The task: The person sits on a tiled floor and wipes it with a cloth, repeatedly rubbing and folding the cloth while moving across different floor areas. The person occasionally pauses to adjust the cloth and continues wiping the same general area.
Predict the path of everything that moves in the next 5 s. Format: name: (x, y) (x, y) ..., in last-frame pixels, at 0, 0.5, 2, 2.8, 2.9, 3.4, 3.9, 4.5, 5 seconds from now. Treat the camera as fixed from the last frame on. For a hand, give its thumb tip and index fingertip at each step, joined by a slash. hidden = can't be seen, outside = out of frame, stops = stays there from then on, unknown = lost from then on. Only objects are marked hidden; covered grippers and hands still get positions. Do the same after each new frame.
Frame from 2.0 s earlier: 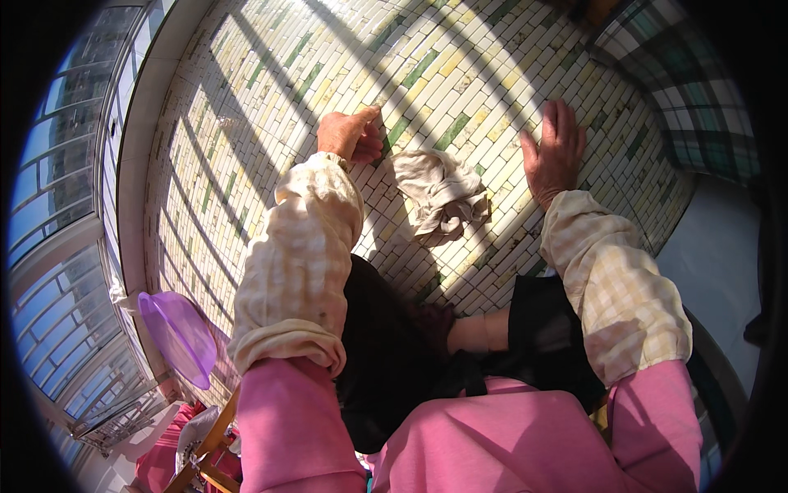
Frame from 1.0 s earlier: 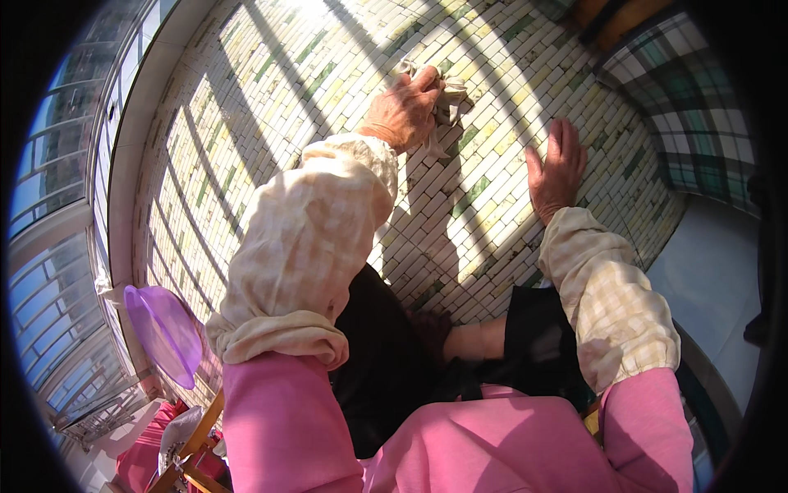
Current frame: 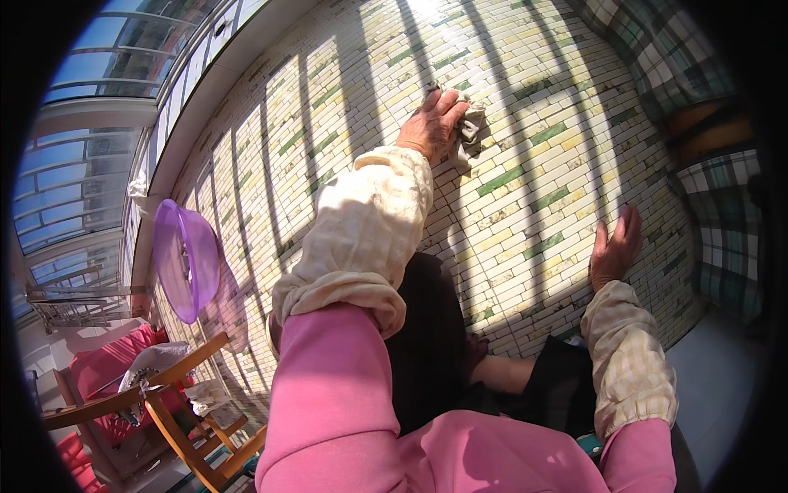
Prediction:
beige cleaning cloth: (463, 126) (304, 171) (500, 199) (573, 196) (573, 196) (565, 189) (619, 223) (588, 248) (664, 199)
left hand: (449, 134)/(466, 109) (318, 170)/(305, 158) (478, 201)/(515, 207) (519, 224)/(495, 215) (512, 236)/(488, 228) (532, 198)/(535, 181) (498, 201)/(493, 187) (521, 221)/(505, 192) (530, 225)/(511, 195)
right hand: (603, 222)/(627, 206) (604, 223)/(627, 208) (593, 225)/(623, 208) (592, 218)/(619, 204) (592, 217)/(619, 203) (579, 188)/(597, 160) (635, 240)/(631, 222) (607, 270)/(609, 251) (661, 224)/(666, 216)

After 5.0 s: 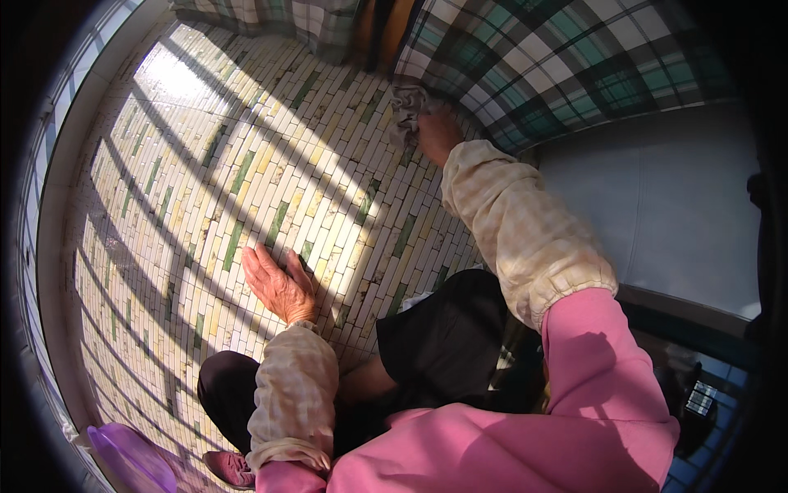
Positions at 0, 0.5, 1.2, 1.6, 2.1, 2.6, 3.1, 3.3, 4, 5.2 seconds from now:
beige cleaning cloth: (410, 112) (417, 128) (342, 124) (293, 205) (346, 101) (415, 170) (354, 189) (315, 199) (314, 192) (232, 174)
left hand: (291, 253)/(258, 244) (293, 255)/(259, 245) (299, 255)/(261, 244) (301, 254)/(261, 243) (302, 254)/(264, 244) (294, 251)/(260, 241) (296, 251)/(262, 240) (297, 248)/(263, 239) (327, 238)/(336, 201) (223, 205)/(228, 174)
right hand: (421, 136)/(423, 124) (443, 144)/(431, 118) (373, 129)/(354, 110) (319, 202)/(296, 195) (367, 127)/(349, 103) (450, 182)/(433, 165) (373, 185)/(356, 186) (374, 184)/(381, 171) (378, 172)/(404, 145) (381, 172)/(402, 146)

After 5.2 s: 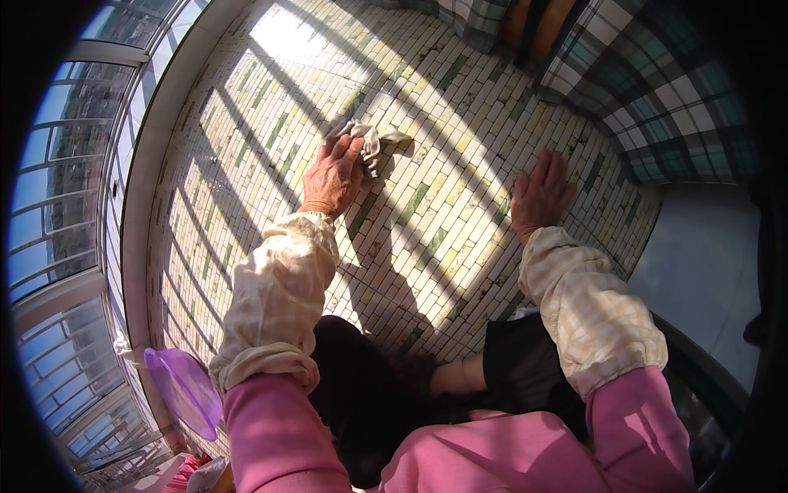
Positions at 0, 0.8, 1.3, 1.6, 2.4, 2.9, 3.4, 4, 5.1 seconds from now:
beige cleaning cloth: (364, 143) (361, 111) (275, 250) (304, 181) (349, 153) (351, 167) (345, 179) (365, 155) (266, 230)
left hand: (352, 172)/(361, 143) (365, 138)/(372, 113) (269, 276)/(276, 248) (294, 212)/(313, 182) (340, 179)/(354, 155) (319, 163)/(330, 164) (329, 199)/(313, 168) (352, 180)/(352, 152) (270, 250)/(255, 228)

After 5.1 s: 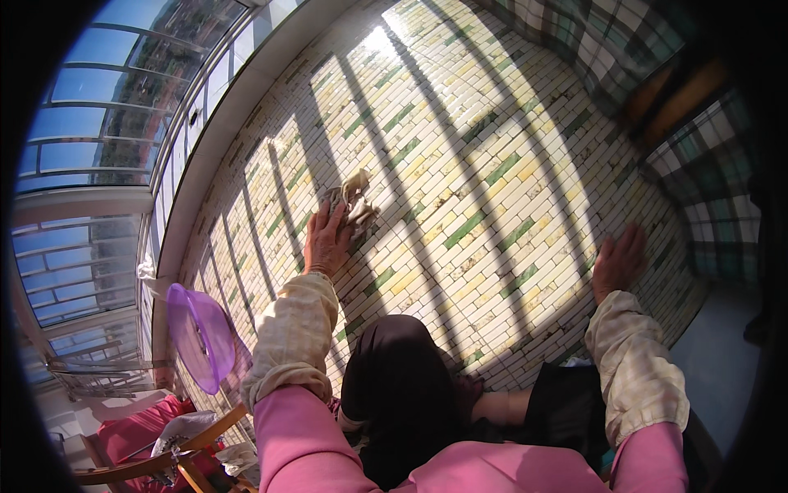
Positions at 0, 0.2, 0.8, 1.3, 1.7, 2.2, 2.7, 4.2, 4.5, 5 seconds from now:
beige cleaning cloth: (351, 210) (311, 225) (567, 260) (296, 246) (286, 221) (412, 163) (320, 268) (556, 216) (556, 216) (530, 231)
left hand: (350, 230)/(343, 204) (324, 241)/(307, 234) (544, 275)/(558, 268) (298, 263)/(292, 248) (295, 225)/(282, 220) (400, 185)/(404, 159) (332, 282)/(316, 266) (481, 295)/(480, 232) (533, 345)/(513, 286) (520, 395)/(519, 374)
right hand: (611, 236)/(633, 221) (611, 235)/(633, 222) (607, 234)/(630, 223) (614, 232)/(633, 220) (616, 235)/(631, 220) (619, 235)/(631, 222) (616, 230)/(633, 217) (606, 236)/(627, 225) (598, 219)/(608, 212) (540, 248)/(532, 240)

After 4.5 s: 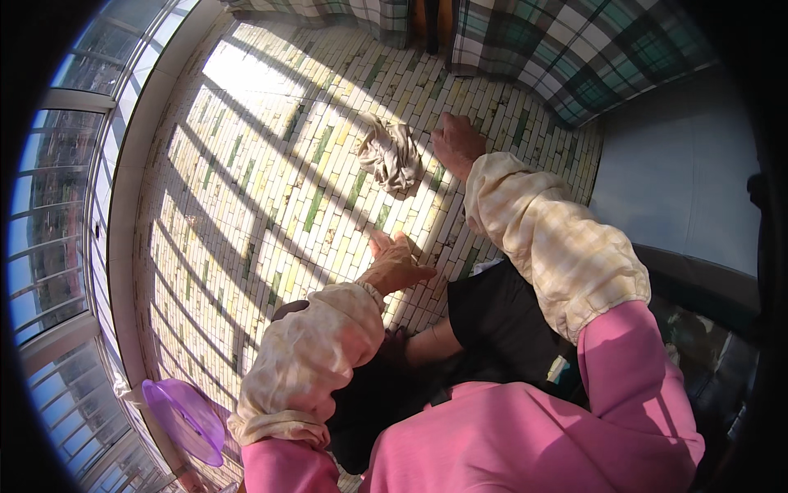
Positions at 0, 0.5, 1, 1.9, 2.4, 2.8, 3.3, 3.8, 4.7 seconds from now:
beige cleaning cloth: (389, 154) (376, 182) (583, 156) (449, 173) (406, 268) (390, 172) (312, 231) (497, 102) (353, 217)
left hand: (433, 275)/(392, 235) (427, 321)/(425, 306) (387, 277)/(396, 272) (355, 249)/(364, 247) (363, 242)/(373, 248) (335, 245)/(355, 259) (323, 251)/(342, 240) (354, 250)/(341, 246) (322, 251)/(326, 244)
right hand: (437, 137)/(445, 126) (396, 190)/(386, 188) (569, 182)/(578, 177) (470, 186)/(465, 172) (414, 277)/(413, 266) (408, 186)/(405, 169) (334, 248)/(329, 236) (504, 123)/(507, 118) (376, 243)/(381, 237)

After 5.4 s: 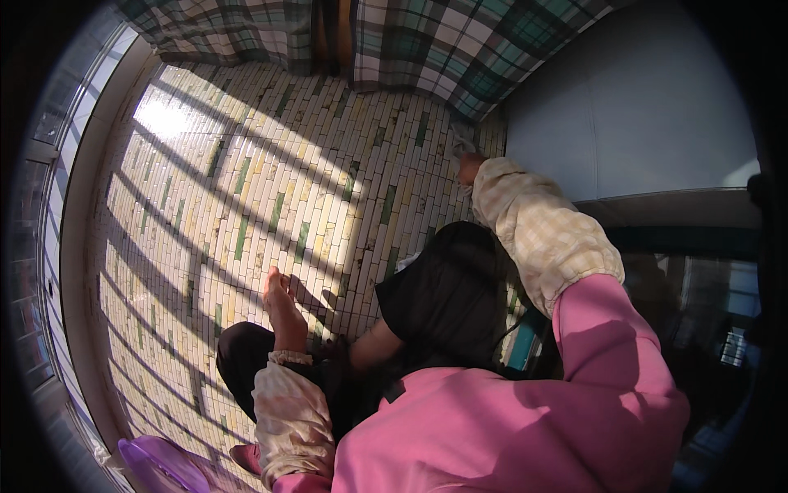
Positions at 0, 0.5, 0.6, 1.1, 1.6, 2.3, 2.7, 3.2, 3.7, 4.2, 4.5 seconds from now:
beige cleaning cloth: (462, 143) (302, 244) (295, 241) (339, 239) (296, 248) (157, 315) (194, 485) hidden hidden hidden hidden
left hand: (271, 267)/(279, 281) (267, 262)/(281, 263) (259, 263)/(274, 260) (345, 253)/(327, 223) (321, 250)/(309, 242) (157, 314)/(152, 308) (199, 489)/(192, 485) outside (239, 436)/(242, 418) (258, 468)/(262, 458) (280, 491)/(286, 484)
right hand: (455, 173)/(458, 168) (303, 253)/(305, 252) (302, 242)/(292, 244) (402, 167)/(398, 153) (489, 223)/(489, 233) (315, 363)/(302, 342) (328, 358)/(305, 334) (335, 363)/(319, 341) (320, 389)/(307, 373) (311, 390)/(301, 378) (309, 358)/(293, 360)

